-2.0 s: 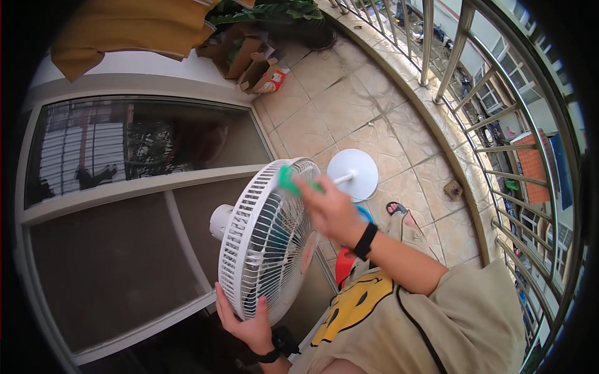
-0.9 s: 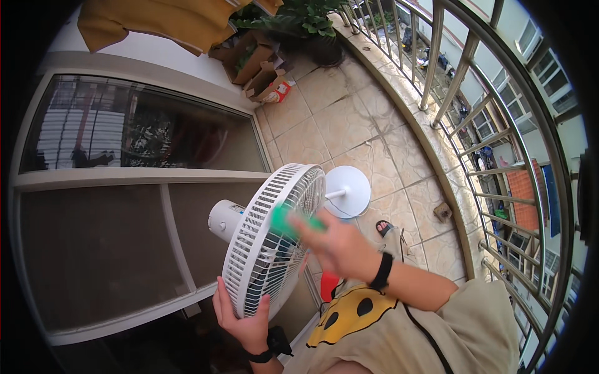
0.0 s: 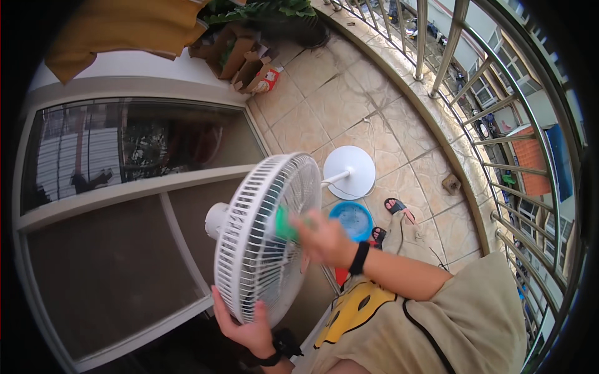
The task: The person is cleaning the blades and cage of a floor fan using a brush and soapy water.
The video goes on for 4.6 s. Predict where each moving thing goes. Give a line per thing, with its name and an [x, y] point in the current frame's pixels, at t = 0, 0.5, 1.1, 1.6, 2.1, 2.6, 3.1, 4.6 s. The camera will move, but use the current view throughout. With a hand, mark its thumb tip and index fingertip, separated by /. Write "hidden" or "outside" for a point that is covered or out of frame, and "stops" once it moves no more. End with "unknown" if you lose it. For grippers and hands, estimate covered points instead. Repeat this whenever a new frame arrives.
green scrub brush: [288, 226] [305, 202] [338, 176] [322, 196] [307, 186] [302, 197] [280, 208] [318, 214]
left hand: [261, 299]/[213, 288] [263, 298]/[216, 285] [257, 300]/[208, 285] [251, 302]/[202, 290] [251, 304]/[208, 291] [247, 299]/[207, 287] [248, 300]/[209, 289] [254, 315]/[207, 295]
right hand: [305, 242]/[284, 223] [316, 226]/[308, 196] [339, 184]/[344, 164] [318, 202]/[325, 184] [308, 199]/[314, 171] [304, 210]/[310, 181] [290, 222]/[293, 187] [314, 221]/[317, 214]

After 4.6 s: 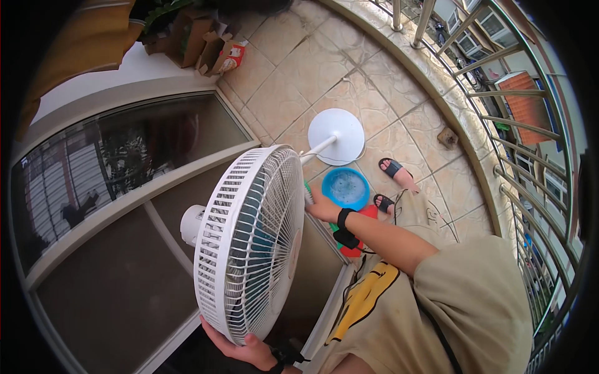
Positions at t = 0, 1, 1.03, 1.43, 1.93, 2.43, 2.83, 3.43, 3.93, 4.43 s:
white pedestal fan: [253, 239] [245, 232] [243, 233] [263, 245] [259, 240] [263, 276] [262, 293] [266, 294] [266, 291] [281, 254]
green scrub brush: [308, 194] [301, 227] [299, 234] [315, 197] [317, 190] [327, 242] [291, 240] [252, 328] [239, 304] [325, 150]
left hand: [249, 335]/[201, 316] [249, 325]/[205, 321] [244, 321]/[205, 319] [241, 322]/[205, 310] [231, 320]/[196, 304] [267, 314]/[213, 304] [288, 320]/[223, 316] [293, 303]/[249, 302] [291, 305]/[251, 301] [288, 305]/[248, 305]
right hand: [304, 203]/[306, 193] [303, 233]/[308, 212] [299, 244]/[304, 223] [316, 208]/[324, 187] [317, 202]/[324, 180] [326, 254]/[331, 226] [300, 249]/[284, 224] [287, 335]/[246, 331] [273, 320]/[237, 302] [343, 161]/[310, 140]

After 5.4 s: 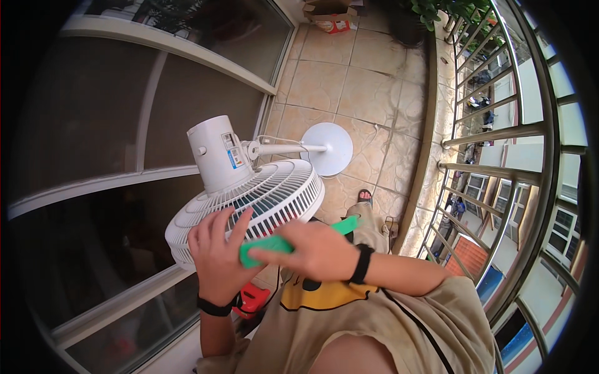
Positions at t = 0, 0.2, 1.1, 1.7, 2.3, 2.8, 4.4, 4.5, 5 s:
white pedestal fan: [247, 204] [242, 206] [244, 208] [247, 200] [245, 202] [247, 202] [255, 168] stops
green scrub brush: [270, 248] [321, 184] [291, 208] [320, 168] [299, 207] [323, 175] [319, 222] [302, 226] [245, 211]
left hand: [260, 252]/[241, 215] [254, 251]/[240, 215] [255, 251]/[240, 217] [257, 247]/[242, 216] [252, 248]/[236, 217] [256, 249]/[239, 216] [302, 325]/[302, 325] [291, 323]/[290, 323] [197, 276]/[192, 273]
right hand: [296, 244]/[265, 234] [323, 206]/[302, 185] [301, 228]/[285, 203] [325, 184]/[324, 159] [305, 226]/[297, 197] [326, 188]/[326, 167] [316, 227]/[319, 219] [301, 232]/[301, 221] [244, 215]/[242, 207]

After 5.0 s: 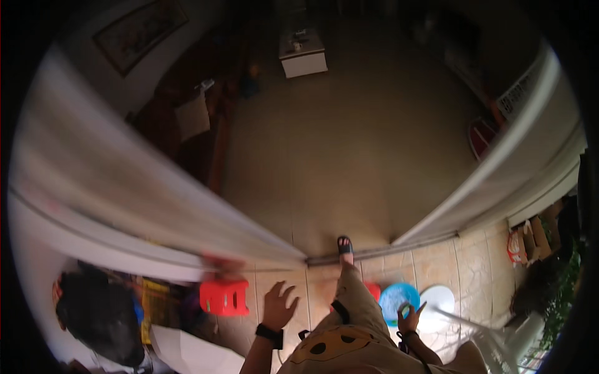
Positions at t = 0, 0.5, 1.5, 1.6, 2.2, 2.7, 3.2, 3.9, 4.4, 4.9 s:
green scrub brush: [405, 311] [398, 183] [396, 126] [397, 109] [390, 62] [386, 40] [373, 22] [349, 6] [344, 6] [323, 2]
left hand: [297, 300]/[293, 288] [290, 159]/[281, 147] [298, 65]/[295, 62] [293, 73]/[288, 72] [307, 41]/[304, 42] outside outside outside outside [293, 9]/[290, 12]
right hand: [399, 311]/[407, 305] [393, 185]/[402, 178] [391, 125]/[397, 127] [393, 108]/[399, 110] [388, 61]/[391, 62] [382, 41]/[386, 41] [371, 23]/[374, 22] [348, 6]/[351, 5] [343, 7]/[345, 6] [324, 1]/[326, 1]

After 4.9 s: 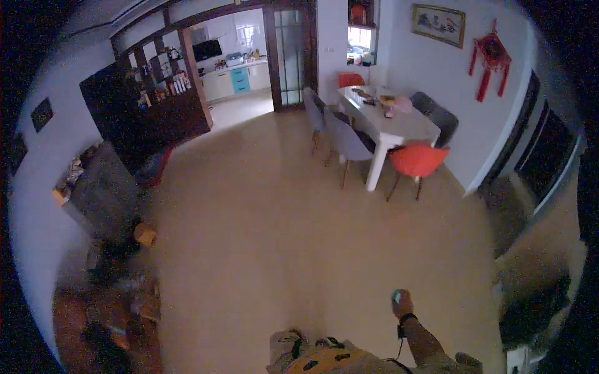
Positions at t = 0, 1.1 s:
green scrub brush: [398, 297] [295, 136]
left hand: outside [220, 179]/[215, 183]
right hand: [406, 295]/[410, 290] [296, 134]/[302, 135]

